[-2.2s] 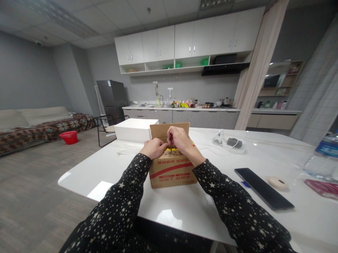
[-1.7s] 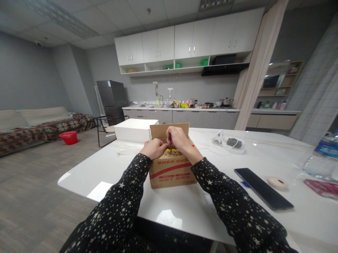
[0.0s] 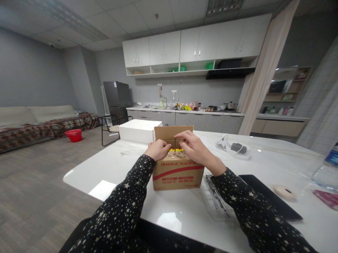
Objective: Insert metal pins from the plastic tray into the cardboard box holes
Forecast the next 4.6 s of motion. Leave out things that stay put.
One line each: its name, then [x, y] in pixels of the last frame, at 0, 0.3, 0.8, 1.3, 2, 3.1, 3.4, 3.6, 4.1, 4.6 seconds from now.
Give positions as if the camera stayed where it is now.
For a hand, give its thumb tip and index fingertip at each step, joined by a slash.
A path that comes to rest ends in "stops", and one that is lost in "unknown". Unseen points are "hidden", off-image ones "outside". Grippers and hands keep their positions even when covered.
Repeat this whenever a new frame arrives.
thin metal pin: [175, 145] [175, 146] [176, 148] [175, 152] hidden hidden hidden hidden hidden hidden
right hand: [182, 142]/[174, 139] [183, 145]/[174, 140] [183, 145]/[176, 145] [180, 149]/[176, 154] [189, 142]/[182, 142] [217, 180]/[217, 183] [222, 180]/[216, 180] [222, 181]/[215, 179] [224, 184]/[216, 182] [227, 200]/[218, 184]

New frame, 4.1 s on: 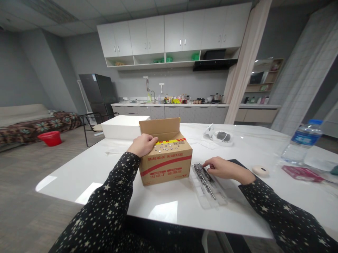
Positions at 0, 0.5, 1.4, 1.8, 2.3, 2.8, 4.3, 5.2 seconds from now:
thin metal pin: hidden hidden hidden [205, 170] [208, 158] [193, 138] [172, 135] [172, 137]
right hand: [211, 171]/[203, 170] [213, 185]/[205, 172] [214, 181]/[205, 173] [206, 167]/[206, 171] [207, 147]/[210, 155] [194, 124]/[193, 132] [171, 122]/[172, 131] [172, 126]/[169, 132]

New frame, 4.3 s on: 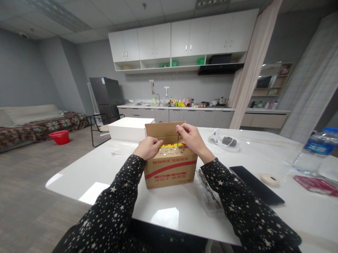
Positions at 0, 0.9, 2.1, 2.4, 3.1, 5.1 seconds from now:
right hand: [177, 126]/[178, 134] [178, 130]/[174, 136] [178, 130]/[176, 130] [177, 131]/[176, 130] [178, 132]/[175, 131] [178, 129]/[175, 144]

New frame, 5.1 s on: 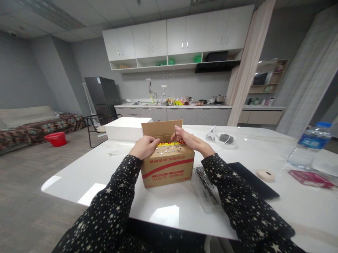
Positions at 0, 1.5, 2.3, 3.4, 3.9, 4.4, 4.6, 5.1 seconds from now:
right hand: [174, 127]/[172, 142] [172, 135]/[172, 146] [172, 143]/[172, 143] [174, 144]/[172, 145] stops

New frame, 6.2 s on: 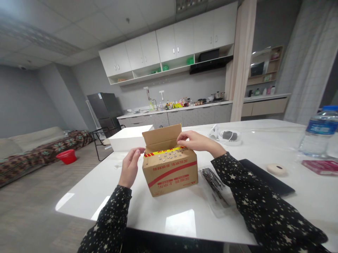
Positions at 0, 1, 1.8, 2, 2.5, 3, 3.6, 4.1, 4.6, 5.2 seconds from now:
left hand: [139, 151]/[144, 151] [132, 170]/[133, 167] [132, 171]/[134, 169] stops
right hand: [179, 143]/[178, 145] [207, 171]/[209, 175] [211, 180]/[211, 182] [212, 181]/[212, 182] [213, 181]/[212, 181] [212, 174]/[210, 175] [222, 178]/[216, 173] [225, 186]/[219, 180] [224, 189]/[225, 188] [228, 188]/[227, 187]

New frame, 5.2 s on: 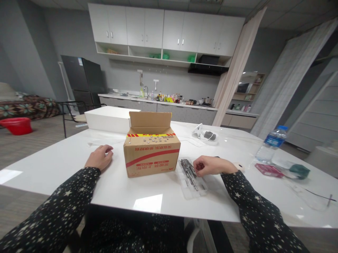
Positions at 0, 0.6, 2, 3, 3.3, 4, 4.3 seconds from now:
thin metal pin: hidden hidden [194, 170] [192, 156] [197, 152] [175, 127] [169, 127]
right hand: [200, 176]/[199, 175] [201, 174]/[199, 172] [200, 176]/[194, 170] [191, 148]/[192, 153] [195, 140]/[198, 145] [176, 111]/[176, 118] [170, 112]/[170, 118]

